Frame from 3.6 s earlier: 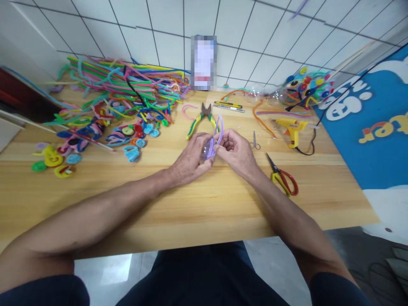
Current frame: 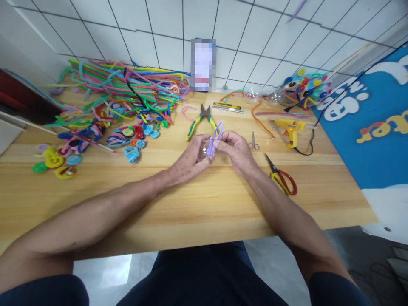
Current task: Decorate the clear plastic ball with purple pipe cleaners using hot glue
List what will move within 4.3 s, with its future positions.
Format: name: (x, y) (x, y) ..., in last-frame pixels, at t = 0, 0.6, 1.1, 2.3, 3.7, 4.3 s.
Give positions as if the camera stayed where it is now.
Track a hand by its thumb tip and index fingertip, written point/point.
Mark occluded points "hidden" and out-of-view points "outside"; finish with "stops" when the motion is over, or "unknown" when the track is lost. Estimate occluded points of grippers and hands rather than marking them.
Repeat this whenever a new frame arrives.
yellow hot glue gun: (291, 128) (291, 128) (291, 128) (249, 135) (246, 138) (246, 137)
right hand: (210, 141)/(220, 144) (227, 131)/(230, 138) (309, 128)/(305, 134) (239, 143)/(250, 143) (238, 145)/(246, 146) (238, 145)/(247, 147)

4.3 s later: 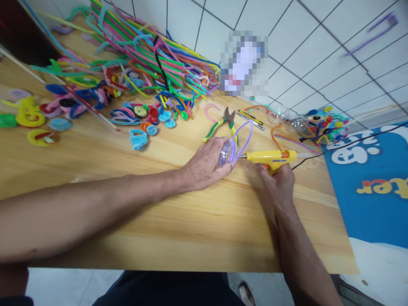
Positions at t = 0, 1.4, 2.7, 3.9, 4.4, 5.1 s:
yellow hot glue gun: (271, 159) (272, 160) hidden (312, 164) stops

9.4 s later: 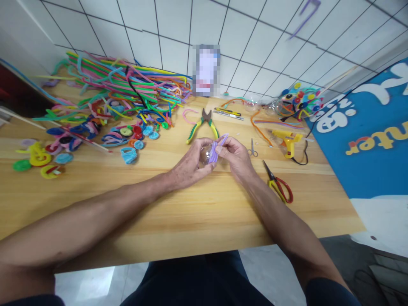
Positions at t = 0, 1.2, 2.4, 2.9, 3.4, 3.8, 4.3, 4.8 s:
yellow hot glue gun: (289, 139) (289, 139) (248, 145) (246, 147) (245, 148) (240, 149) stops
right hand: (214, 148)/(217, 146) (278, 155)/(281, 157) (239, 151)/(245, 156) (239, 153)/(244, 158) (240, 153)/(244, 157) (238, 156)/(238, 155) (237, 155)/(236, 150) (238, 156)/(236, 152)

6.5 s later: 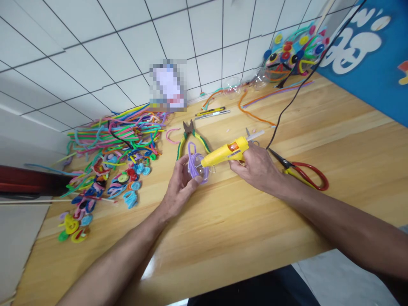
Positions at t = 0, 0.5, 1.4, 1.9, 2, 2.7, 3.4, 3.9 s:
yellow hot glue gun: (228, 152) (228, 152) (293, 109) (288, 116) stops
right hand: (234, 158)/(231, 158) (234, 157)/(231, 156) (290, 118)/(297, 114) (217, 159)/(217, 152) (191, 167)/(196, 158) (190, 164)/(203, 157) stops

